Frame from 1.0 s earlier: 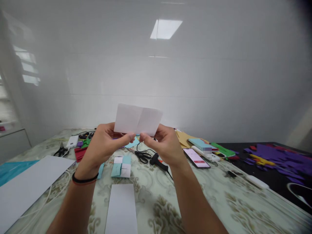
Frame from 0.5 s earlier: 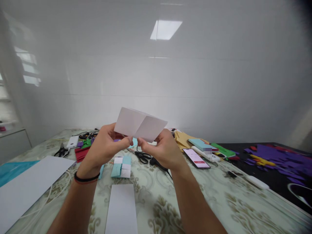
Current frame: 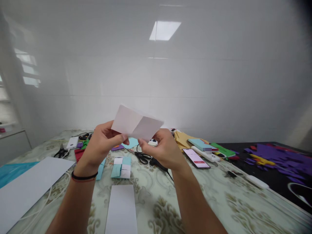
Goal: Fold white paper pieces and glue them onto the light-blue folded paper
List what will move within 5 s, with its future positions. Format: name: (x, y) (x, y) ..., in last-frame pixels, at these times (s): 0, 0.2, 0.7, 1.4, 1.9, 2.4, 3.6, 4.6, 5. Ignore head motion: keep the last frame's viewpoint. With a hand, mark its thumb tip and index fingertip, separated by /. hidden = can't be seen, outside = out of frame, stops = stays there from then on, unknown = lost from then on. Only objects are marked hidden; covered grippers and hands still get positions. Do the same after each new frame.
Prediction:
small creased white paper: (137, 124) (139, 123) (137, 128) (131, 129) (131, 136) (132, 140) (134, 128) (131, 143) (133, 147)
left hand: (127, 136)/(127, 135) (119, 132)/(115, 133) (129, 140)/(129, 133) (131, 137)/(124, 144) (132, 145)/(132, 133) (130, 146)/(129, 115) (122, 132)/(125, 124) (136, 133)/(133, 138) (134, 131)/(130, 138)
right hand: (140, 141)/(142, 145) (143, 140)/(145, 144) (141, 142)/(143, 145) (142, 132)/(138, 122) (143, 137)/(141, 139) (139, 136)/(135, 142) (141, 133)/(141, 131) (135, 134)/(137, 135) (135, 136)/(138, 139)

